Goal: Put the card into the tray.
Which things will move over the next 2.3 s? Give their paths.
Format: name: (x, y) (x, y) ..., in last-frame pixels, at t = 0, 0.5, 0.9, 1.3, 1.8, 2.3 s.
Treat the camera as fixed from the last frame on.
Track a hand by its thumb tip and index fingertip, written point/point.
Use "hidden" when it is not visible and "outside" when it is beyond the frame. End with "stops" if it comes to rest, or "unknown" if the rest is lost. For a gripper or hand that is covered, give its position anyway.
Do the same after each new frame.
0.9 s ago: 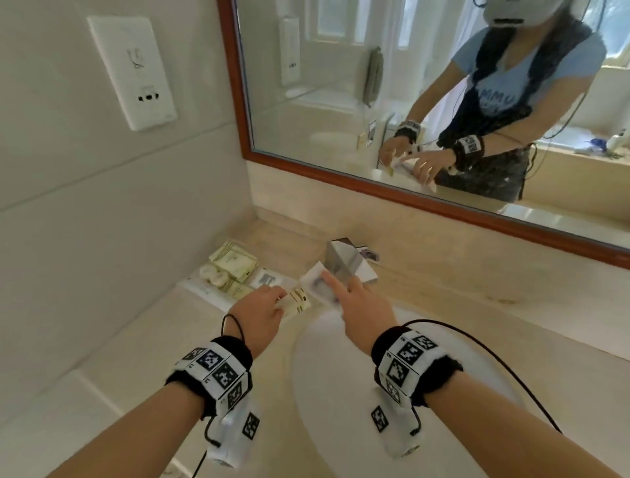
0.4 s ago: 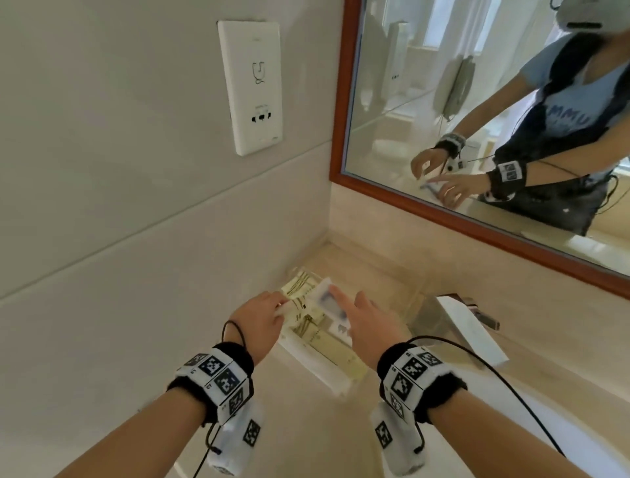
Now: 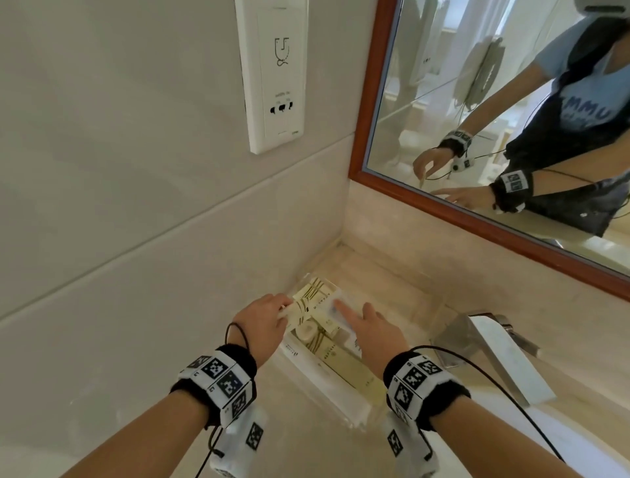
cream card packet with gold stripes: (295, 312) (301, 305) (307, 303) (324, 308) (328, 313) (331, 312)
white translucent packet with dark contents: (338, 312) (349, 330) stops
left hand: (286, 313)/(294, 301) (300, 305)/(304, 291) (301, 304)/(305, 292) (305, 312)/(312, 308) (311, 317)/(320, 310) (317, 312)/(329, 295)
right hand: (371, 344)/(334, 299) (369, 363)/(348, 327) (367, 356)/(349, 327) (373, 353)/(357, 337) (367, 341)/(351, 324) (367, 341)/(352, 328)

